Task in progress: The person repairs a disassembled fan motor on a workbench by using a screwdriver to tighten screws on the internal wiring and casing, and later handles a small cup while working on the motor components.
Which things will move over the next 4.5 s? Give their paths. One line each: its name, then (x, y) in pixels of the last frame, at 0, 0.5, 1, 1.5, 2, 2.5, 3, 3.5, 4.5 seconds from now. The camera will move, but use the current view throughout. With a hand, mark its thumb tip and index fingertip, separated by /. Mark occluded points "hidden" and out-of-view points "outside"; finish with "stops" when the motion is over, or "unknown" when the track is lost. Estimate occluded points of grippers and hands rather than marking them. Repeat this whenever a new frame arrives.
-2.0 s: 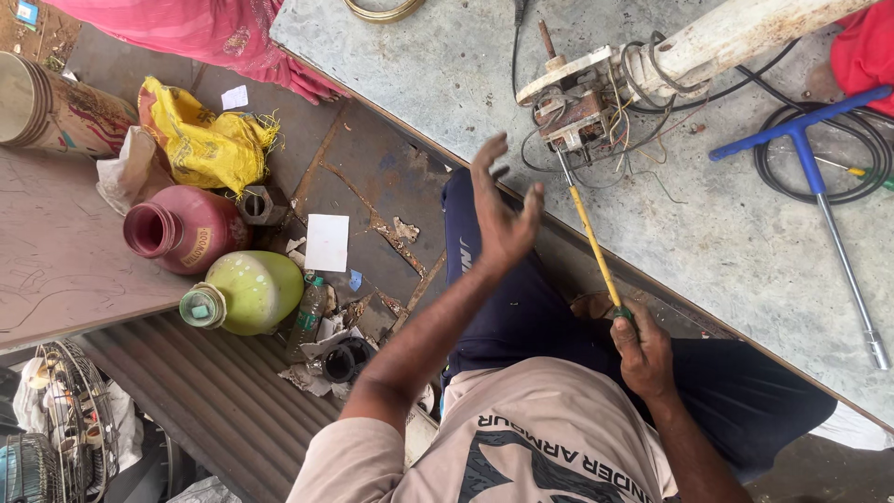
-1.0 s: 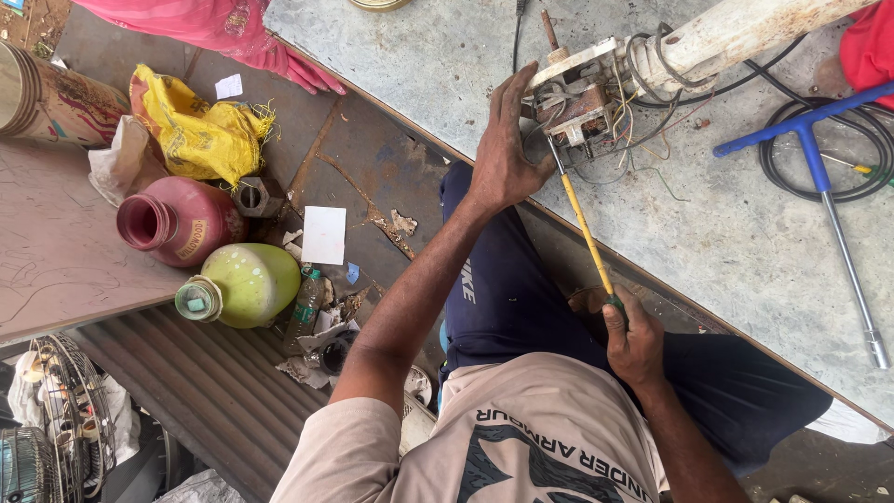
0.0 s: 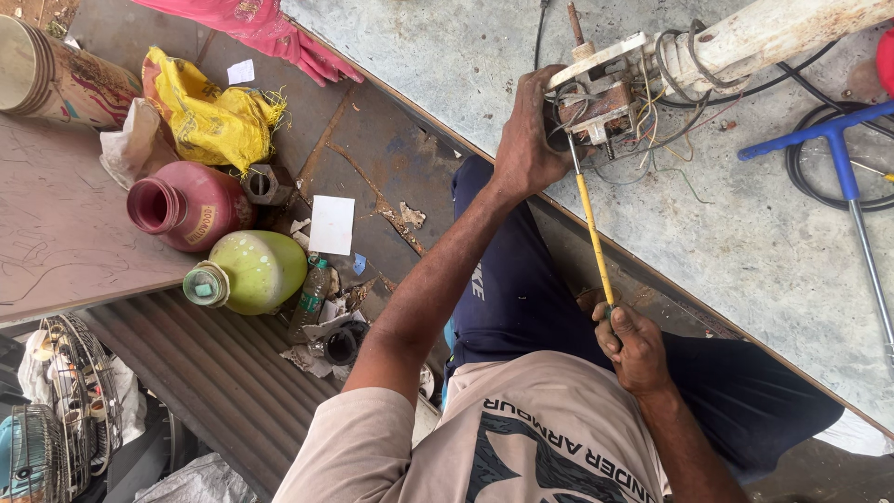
yellow-shaft screwdriver with green handle: (596, 246) (596, 241) (607, 242) (616, 244) (616, 247) (607, 244) (609, 262) (592, 256) (586, 252)
white and red table fan body with exposed motor: (740, 42) (736, 46) (736, 45) (750, 25) (746, 22) (769, 22) stops
left hand: (596, 146)/(558, 66) (595, 143)/(561, 69) (588, 146)/(555, 69) (589, 149)/(552, 68) (593, 156)/(542, 67) (546, 164)/(533, 79) (611, 250)/(597, 242) (596, 248)/(602, 234) (592, 247)/(592, 226)
right hand: (621, 306)/(596, 318) (618, 307)/(596, 319) (614, 307)/(633, 297) (646, 308)/(632, 305) (641, 314)/(634, 311) (644, 306)/(624, 304) (616, 317)/(650, 305) (610, 317)/(597, 311) (594, 294)/(590, 289)

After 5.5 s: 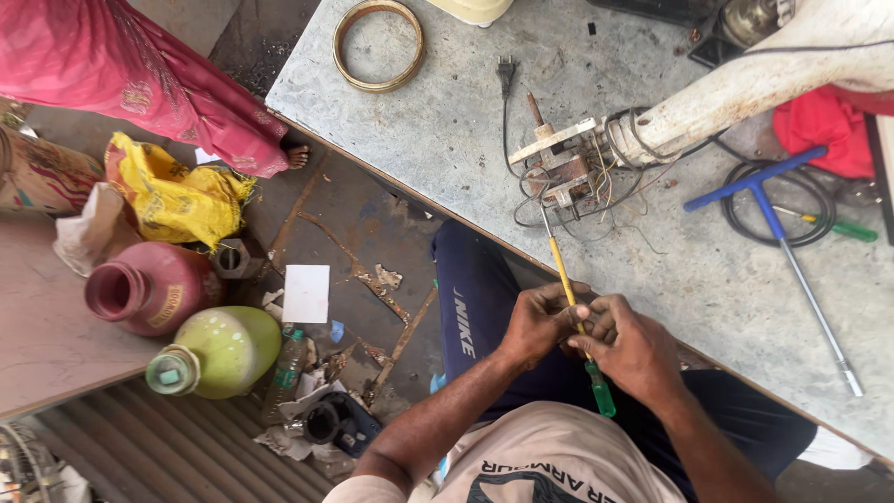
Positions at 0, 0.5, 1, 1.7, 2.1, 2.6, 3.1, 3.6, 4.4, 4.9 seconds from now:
yellow-shaft screwdriver with green handle: (574, 306) (569, 316) (568, 301) (567, 322) (564, 324) (558, 329) (561, 322) (578, 327) (575, 319) (579, 315)
small white tea cup: hidden hidden hidden outside (796, 270) (776, 331) (783, 333) (792, 332) stops
left hand: (586, 308)/(589, 295) (578, 301)/(564, 292) (565, 289)/(570, 286) (567, 299)/(565, 289) (556, 302)/(562, 294) (557, 300)/(559, 292) (553, 299)/(562, 294) (564, 295)/(576, 290) (572, 296)/(568, 276) (563, 279)/(560, 255)
right hand: (573, 341)/(598, 304) outside unknown

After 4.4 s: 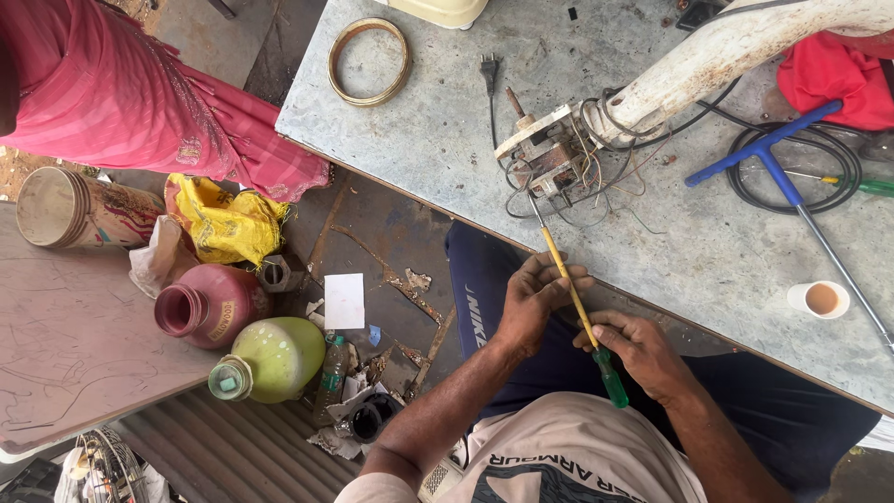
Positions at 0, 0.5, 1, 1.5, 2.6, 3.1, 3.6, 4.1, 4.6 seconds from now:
yellow-shaft screwdriver with green handle: (577, 302) (580, 298) (584, 301) (597, 323) (611, 343) (655, 282) (653, 252) (667, 166) (674, 167)
white and red table fan body with exposed motor: (690, 70) (690, 70) (690, 70) (690, 70) (690, 70) (690, 70) (696, 61) (658, 82) (720, 62)
left hand: (568, 279)/(566, 258) (558, 262)/(555, 238) (534, 197)/(534, 201) (543, 219)/(546, 221) (599, 233)/(595, 217) (503, 215)/(498, 194) (532, 168)/(544, 143) (538, 168)/(535, 142) (550, 167)/(541, 150)
right hand: (592, 330)/(582, 327) (589, 323)/(579, 319) (591, 333)/(592, 324) (607, 355)/(606, 343) (637, 379)/(622, 359) (675, 323)/(669, 296) (708, 304)/(680, 260) (690, 180)/(657, 173) (716, 163)/(741, 172)

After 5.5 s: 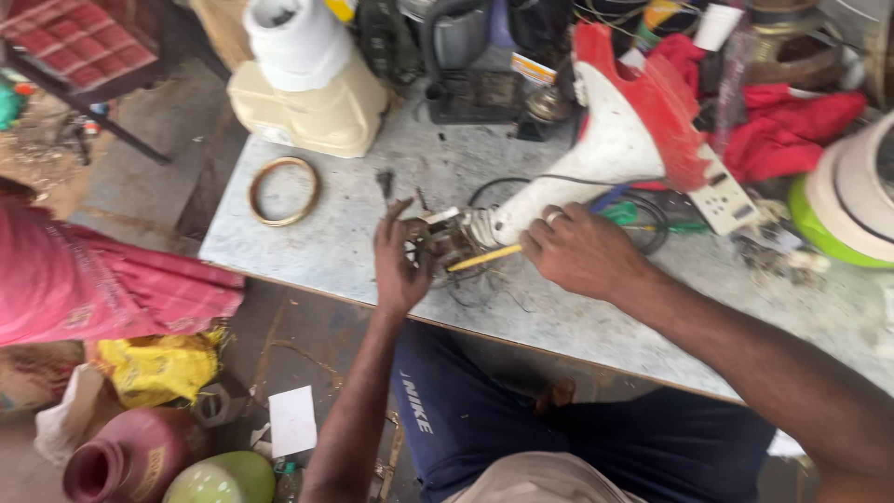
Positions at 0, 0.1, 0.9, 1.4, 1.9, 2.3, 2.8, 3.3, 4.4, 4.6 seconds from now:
yellow-shaft screwdriver with green handle: (524, 246) (525, 246) (514, 232) (515, 232) (527, 236) (519, 229) (532, 215) (544, 210) (531, 233) (535, 240)
white and red table fan body with exposed motor: (576, 176) (576, 178) (567, 153) (552, 161) (564, 159) (532, 185) (537, 180) (547, 174) (572, 149) (578, 164)
left hand: (430, 243)/(422, 223) (451, 234)/(441, 206) (474, 196)/(461, 200) (465, 188)/(458, 202) (470, 184)/(461, 201) (474, 176)/(468, 192) (531, 206)/(514, 171) (547, 209)/(533, 169) (535, 218)/(510, 173) (538, 224)/(517, 175)
right hand: (542, 248)/(538, 232) (544, 247)/(544, 236) (530, 229)/(541, 225) (528, 235)/(534, 223) (534, 241)/(540, 229) (512, 246)/(524, 230) (520, 215)/(533, 215) (534, 217)/(539, 210) (543, 233)/(540, 221) (536, 251)/(552, 236)

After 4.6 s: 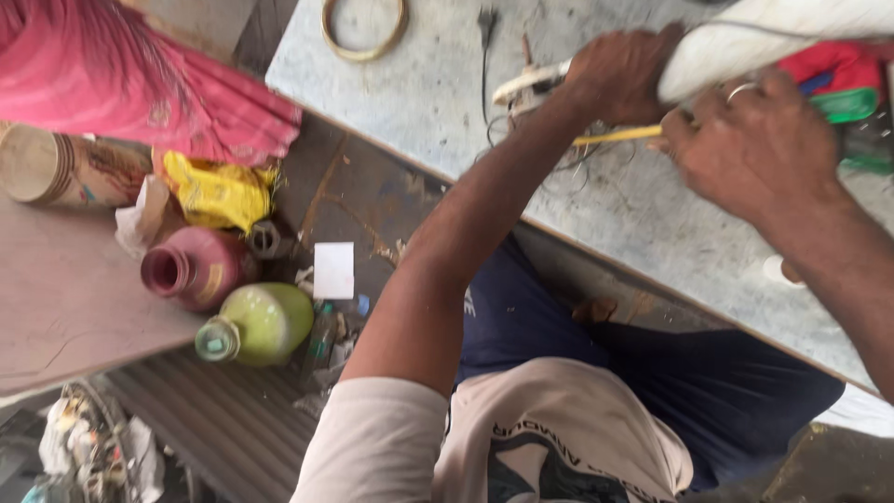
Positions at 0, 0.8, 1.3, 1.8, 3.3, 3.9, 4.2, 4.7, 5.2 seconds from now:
yellow-shaft screwdriver with green handle: (673, 129) (655, 180) (705, 157) (724, 227) (673, 198) stops
white and red table fan body with exposed motor: (747, 42) (710, 41) (697, 37) hidden (677, 18) (648, 32) (651, 27) (668, 14) outside
small white tea cup: (779, 271) (779, 271) (779, 271) (779, 271) (779, 271) (779, 271) (779, 271) (785, 275) (829, 292)
left hand: (673, 113)/(670, 38) (676, 100)/(668, 28) (684, 93)/(672, 10) unknown
right hand: (674, 142)/(701, 127) (683, 173)/(696, 164) (747, 153)/(750, 149) (759, 261)/(767, 248) (664, 286)/(685, 271) (730, 298)/(817, 295) (742, 286)/(821, 280) (750, 282)/(803, 274) (783, 301)/(860, 270)

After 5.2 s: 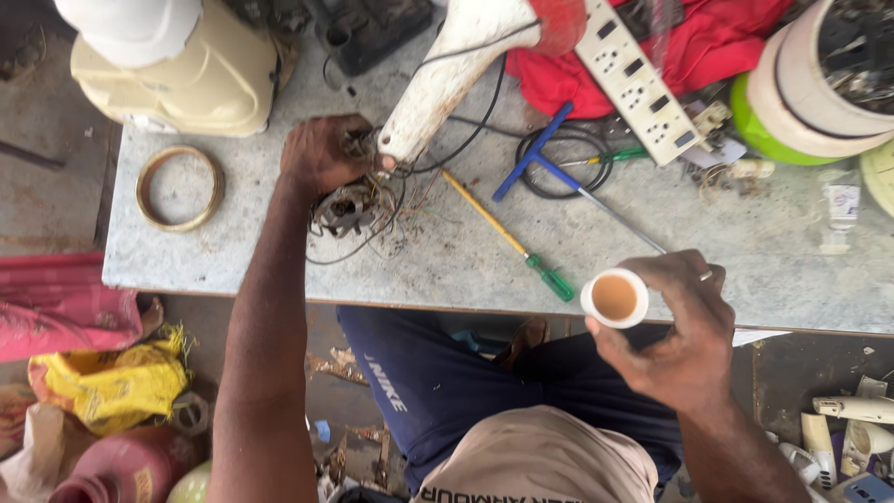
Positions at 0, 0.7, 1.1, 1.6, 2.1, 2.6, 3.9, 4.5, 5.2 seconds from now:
white and red table fan body with exposed motor: (440, 84) (442, 79) (441, 79) (444, 73) (444, 72) (442, 80) (467, 83) (461, 99) (463, 103)
small white tea cup: (615, 299) hidden hidden hidden hidden (615, 470) outside (609, 487) (599, 486)
left hand: (400, 172)/(368, 137) (400, 170)/(369, 139) (401, 170)/(371, 138) (400, 171)/(370, 136) (400, 171)/(370, 136) (402, 171)/(371, 138) (366, 204)/(358, 187) (415, 241)/(374, 221) (398, 252)/(356, 239)
right hand: (595, 316)/(624, 274) (640, 473)/(641, 444) (728, 457)/(699, 452) (751, 483)/(720, 474) (717, 450)/(693, 443) (673, 416)/(660, 410) (646, 490)/(630, 472) (640, 477)/(622, 444) (637, 474)/(615, 449)

